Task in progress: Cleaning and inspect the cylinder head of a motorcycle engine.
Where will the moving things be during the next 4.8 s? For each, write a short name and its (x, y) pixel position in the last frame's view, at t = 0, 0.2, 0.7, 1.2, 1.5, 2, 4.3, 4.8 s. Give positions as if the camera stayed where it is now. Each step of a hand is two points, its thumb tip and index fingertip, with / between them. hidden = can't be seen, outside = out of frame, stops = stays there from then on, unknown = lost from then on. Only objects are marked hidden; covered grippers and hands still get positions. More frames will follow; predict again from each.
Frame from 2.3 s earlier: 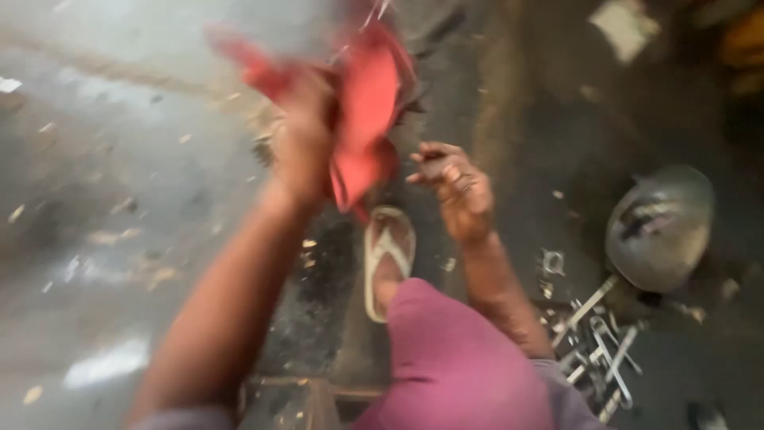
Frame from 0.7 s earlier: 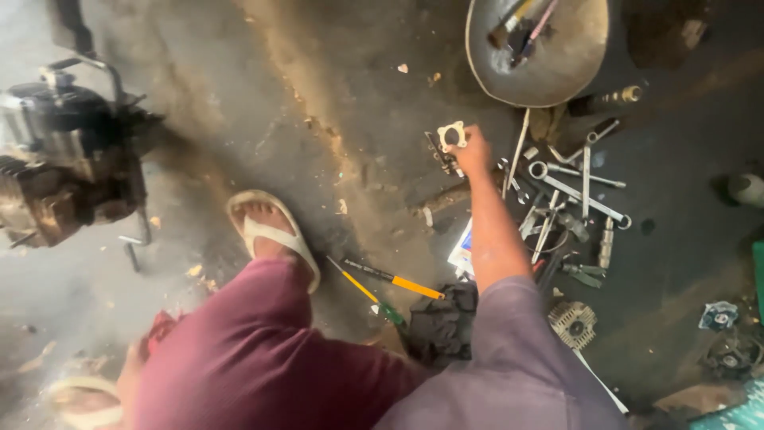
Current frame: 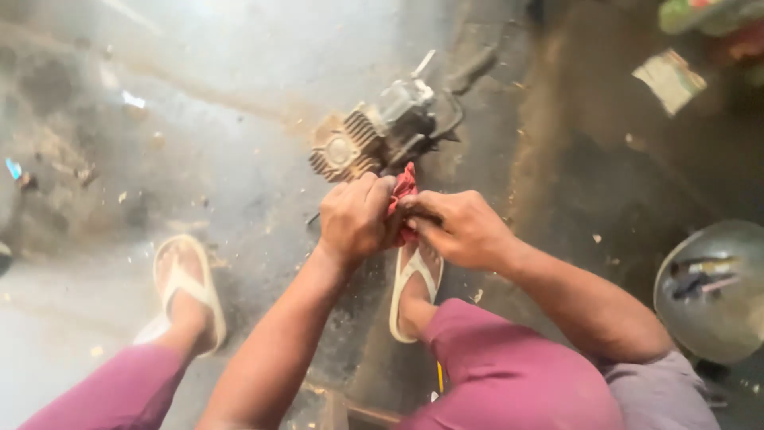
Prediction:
red cloth rag: (405, 197) (273, 189) (365, 232) (329, 243) (341, 232) stops
metal head gasket: (465, 236) (380, 203) (343, 180) (341, 148) (329, 144) (326, 146) hidden hidden
finned cylinder head: outside outside outside outside outside outside outside (687, 418)
left hand: (406, 203)/(390, 192) (232, 134)/(246, 152) (348, 184)/(350, 189) (296, 215)/(296, 221) (312, 169)/(315, 165) (327, 161)/(327, 156) unknown
right hand: (411, 223)/(403, 206) (403, 216)/(396, 207) (370, 199)/(371, 194) (367, 157)/(366, 148) (352, 136)/(352, 132) (343, 140)/(347, 128) (588, 415)/(590, 416) (629, 425)/(677, 419)

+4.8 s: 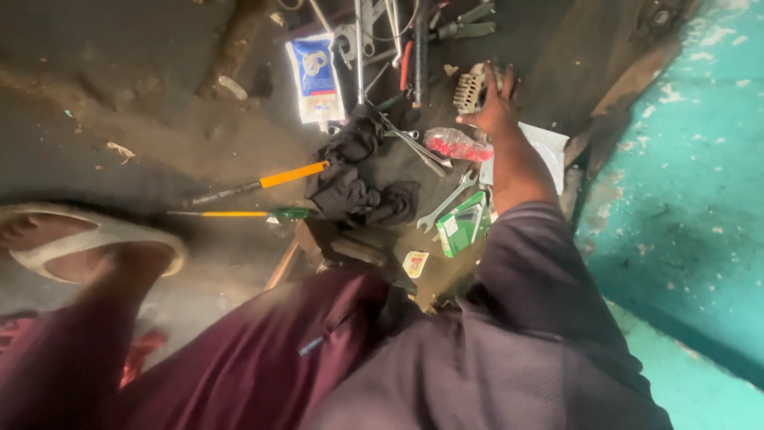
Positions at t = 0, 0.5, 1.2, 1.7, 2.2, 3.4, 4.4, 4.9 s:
finned cylinder head: (475, 90) (534, 162) hidden hidden hidden hidden hidden hidden
orange and black hacksaw blade: (260, 183) (260, 183) (260, 183) (260, 183) hidden outside hidden hidden
right hand: (460, 121)/(489, 65) (499, 159)/(547, 133) outside (281, 219)/(280, 200) (296, 214)/(306, 194) outside outside outside

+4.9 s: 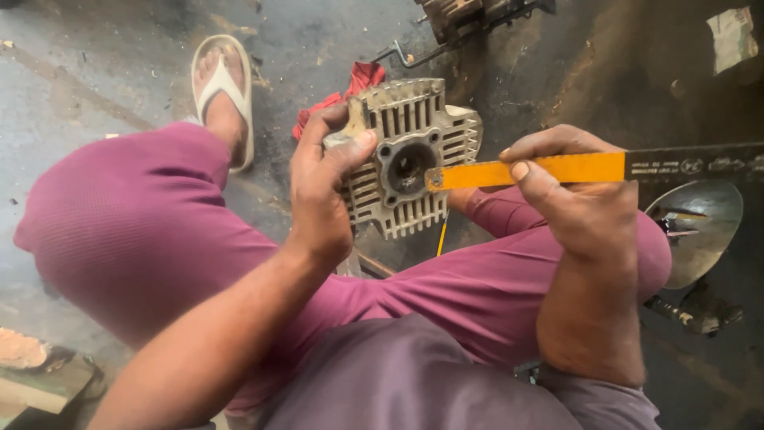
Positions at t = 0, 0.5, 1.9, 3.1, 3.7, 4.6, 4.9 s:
finned cylinder head: (411, 164) (418, 163) (420, 163) (407, 138) (404, 133) (417, 184) (431, 203)
orange and black hacksaw blade: (624, 166) (635, 173) (632, 186) (606, 197) (593, 194) (651, 254) (654, 218)
left hand: (358, 138)/(367, 108) (365, 136)/(370, 104) (370, 132)/(380, 103) (342, 125)/(356, 89) (337, 120)/(353, 84) (347, 151)/(374, 108) (368, 147)/(404, 143)
right hand: (520, 165)/(516, 152) (528, 167)/(525, 153) (518, 174)/(515, 163) (499, 172)/(493, 157) (495, 166)/(487, 152) (563, 232)/(581, 202) (525, 196)/(538, 181)

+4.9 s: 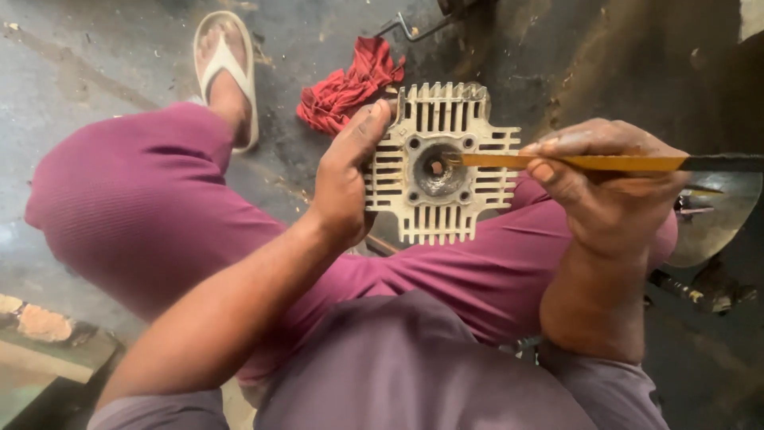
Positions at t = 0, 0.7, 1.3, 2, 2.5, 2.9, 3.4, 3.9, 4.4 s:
finned cylinder head: (439, 167) (446, 188) (442, 189) (436, 206) (435, 202) (439, 199) (436, 189) (443, 160) (362, 59)
orange and black hacksaw blade: (683, 162) (640, 131) (670, 119) (661, 145) (605, 163) (642, 128) (605, 137) (589, 144) (640, 165)
left hand: (373, 107)/(411, 104) (402, 121)/(433, 123) (409, 119)/(439, 121) (424, 141)/(447, 132) (429, 141)/(446, 136) (426, 136)/(444, 127) (420, 127)/(442, 120) (418, 123)/(429, 89) (242, 45)/outside
right hand: (539, 156)/(554, 139) (521, 145)/(530, 131) (539, 130)/(614, 101) (523, 153)/(530, 135) (490, 170)/(493, 159) (516, 147)/(528, 134) (494, 158)/(498, 137) (476, 175)/(481, 151) (624, 168)/(629, 158)

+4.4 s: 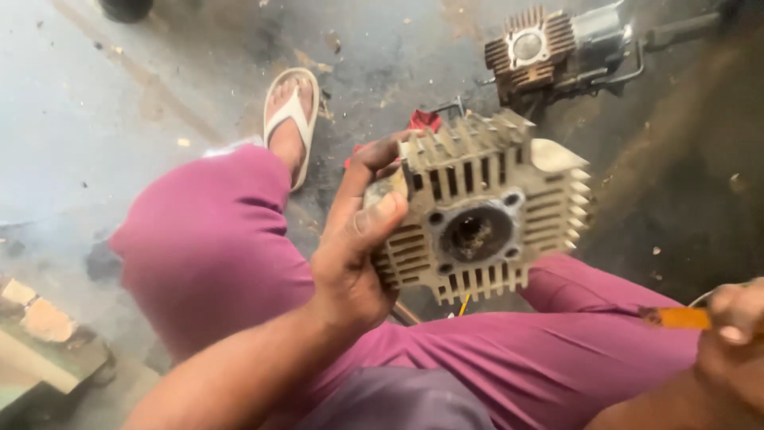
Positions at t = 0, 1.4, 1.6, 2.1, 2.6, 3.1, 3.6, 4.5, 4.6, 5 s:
finned cylinder head: (475, 222) (472, 250) (467, 248) (482, 261) (484, 260) (484, 265) (482, 259) (478, 229) (471, 226) (482, 224)
orange and black hacksaw blade: (698, 318) (687, 311) (742, 320) (746, 321) (726, 323) (728, 329) (728, 333) (662, 342) (665, 347) (648, 363)
left hand: (383, 204)/(408, 137) (422, 208)/(436, 187) (412, 203)/(427, 184) (437, 213)/(458, 189) (441, 212)/(460, 190) (446, 218)/(464, 193) (438, 213)/(458, 188) (415, 198)/(434, 181) (409, 195)/(426, 178) (415, 203)/(430, 175)
right hand: (681, 317)/(687, 308) (514, 322)/(501, 275) (521, 320)/(509, 284) (523, 317)/(512, 287) (517, 321)/(501, 288) (516, 327)/(505, 292) (518, 326)/(504, 291) (495, 314)/(483, 262) (499, 315)/(489, 268) (494, 291)/(485, 257)

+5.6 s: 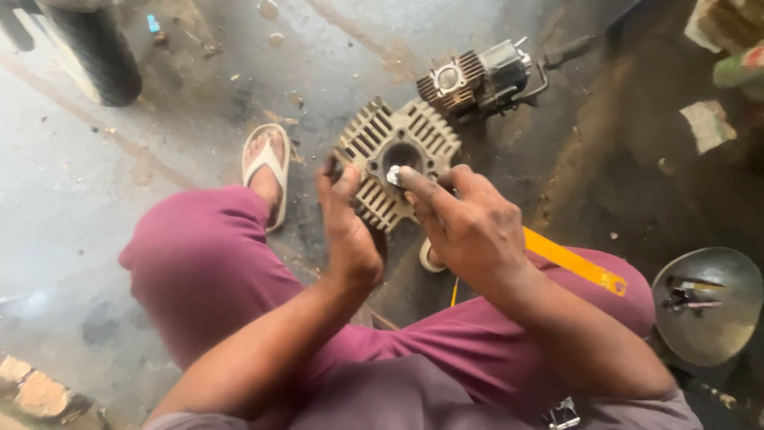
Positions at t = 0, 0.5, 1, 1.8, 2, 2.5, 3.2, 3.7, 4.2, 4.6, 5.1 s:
finned cylinder head: (398, 162) (397, 161) (399, 166) (404, 206) (393, 186) (384, 169) (378, 155) (376, 153) (374, 148) (386, 162) (403, 210)
orange and black hacksaw blade: (526, 239) (525, 232) (515, 231) (488, 205) (481, 198) hidden hidden hidden (500, 320) (466, 277) (610, 142)
left hand: (347, 173)/(346, 147) (351, 173)/(344, 146) (354, 174)/(348, 148) (328, 183)/(356, 154) (349, 190)/(339, 151) (356, 203)/(332, 147) (361, 194)/(322, 148) (360, 191)/(320, 149) (367, 190)/(316, 152) (384, 201)/(338, 160) (338, 203)/(348, 166)
right hand: (418, 208)/(406, 180) (414, 196)/(405, 167) (414, 184)/(403, 154) unknown

